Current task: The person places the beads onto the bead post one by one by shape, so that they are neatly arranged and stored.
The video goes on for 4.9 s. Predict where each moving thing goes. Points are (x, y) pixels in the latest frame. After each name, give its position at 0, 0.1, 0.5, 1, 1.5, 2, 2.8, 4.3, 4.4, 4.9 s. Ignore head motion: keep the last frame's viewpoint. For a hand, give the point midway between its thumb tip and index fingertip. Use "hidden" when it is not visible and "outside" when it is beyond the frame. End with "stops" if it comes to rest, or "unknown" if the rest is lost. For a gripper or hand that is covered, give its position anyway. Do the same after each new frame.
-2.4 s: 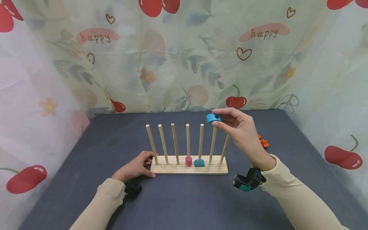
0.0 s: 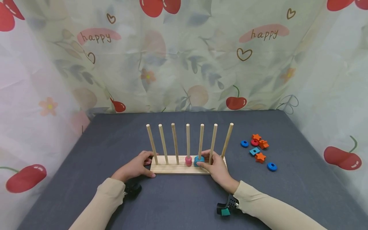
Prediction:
light blue arch-shaped bead: (255, 151) (255, 151) (255, 151) (255, 151) (255, 151) (255, 151) (255, 151) (254, 136) (253, 134) (251, 125)
right hand: (198, 158) (198, 157) (198, 159) (198, 159) (205, 161) (225, 166) (250, 146) (249, 134) (248, 132) (245, 124)

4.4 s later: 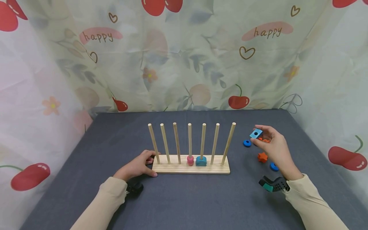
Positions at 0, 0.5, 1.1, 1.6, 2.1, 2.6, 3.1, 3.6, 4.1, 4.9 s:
light blue arch-shaped bead: (256, 134) (254, 125) (235, 116) (218, 115) (210, 119) (205, 121) (203, 125) (202, 137) (201, 154) (201, 157)
right hand: (250, 132) (247, 123) (233, 116) (219, 117) (209, 121) (205, 122) (203, 125) (203, 136) (202, 152) (201, 156)

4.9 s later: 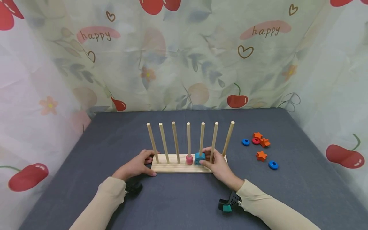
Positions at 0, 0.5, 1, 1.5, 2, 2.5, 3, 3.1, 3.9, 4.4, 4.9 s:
blue ring bead: (273, 165) (273, 165) (273, 165) (273, 165) (273, 165) (273, 164) (272, 160) (271, 156) (243, 120) (221, 116) (216, 125)
right hand: (200, 155) (200, 156) (210, 165) (231, 158) (260, 148) (265, 159) (265, 157) (263, 154) (239, 119) (219, 117) (213, 126)

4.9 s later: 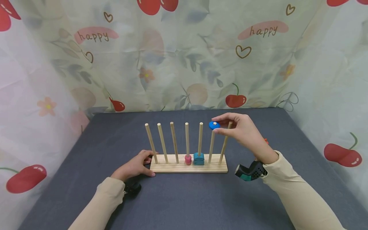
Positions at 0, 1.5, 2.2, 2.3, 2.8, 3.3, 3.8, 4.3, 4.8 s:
blue ring bead: (214, 125) (210, 161) stops
blue ring bead: (244, 142) (244, 142) (244, 142) (244, 142) (244, 142) (244, 142) (243, 141) (241, 145) (242, 127)
right hand: (212, 126) (209, 160) (208, 161) (208, 161) (219, 150) (240, 134) (240, 139) (236, 143) (236, 124)

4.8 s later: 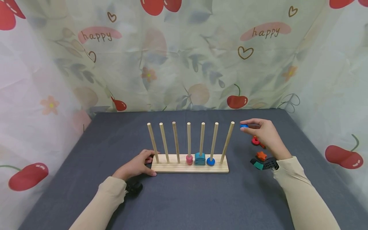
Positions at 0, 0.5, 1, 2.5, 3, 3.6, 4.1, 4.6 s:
blue ring bead: (244, 127) (241, 116) (231, 117) (213, 147) (211, 158) stops
right hand: (238, 125) (238, 115) (228, 117) (210, 146) (208, 158) (208, 158) (213, 154) (242, 134)

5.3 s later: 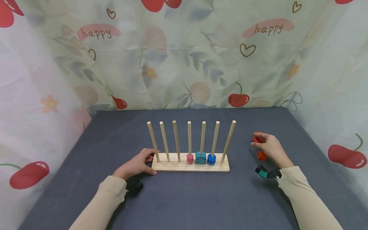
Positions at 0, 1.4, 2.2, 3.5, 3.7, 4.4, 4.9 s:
red ring bead: (256, 139) (249, 143) (242, 114) (217, 128) (216, 134) (212, 154) (212, 154)
right hand: (249, 138) (243, 142) (238, 114) (213, 129) (212, 135) (208, 154) (208, 155)

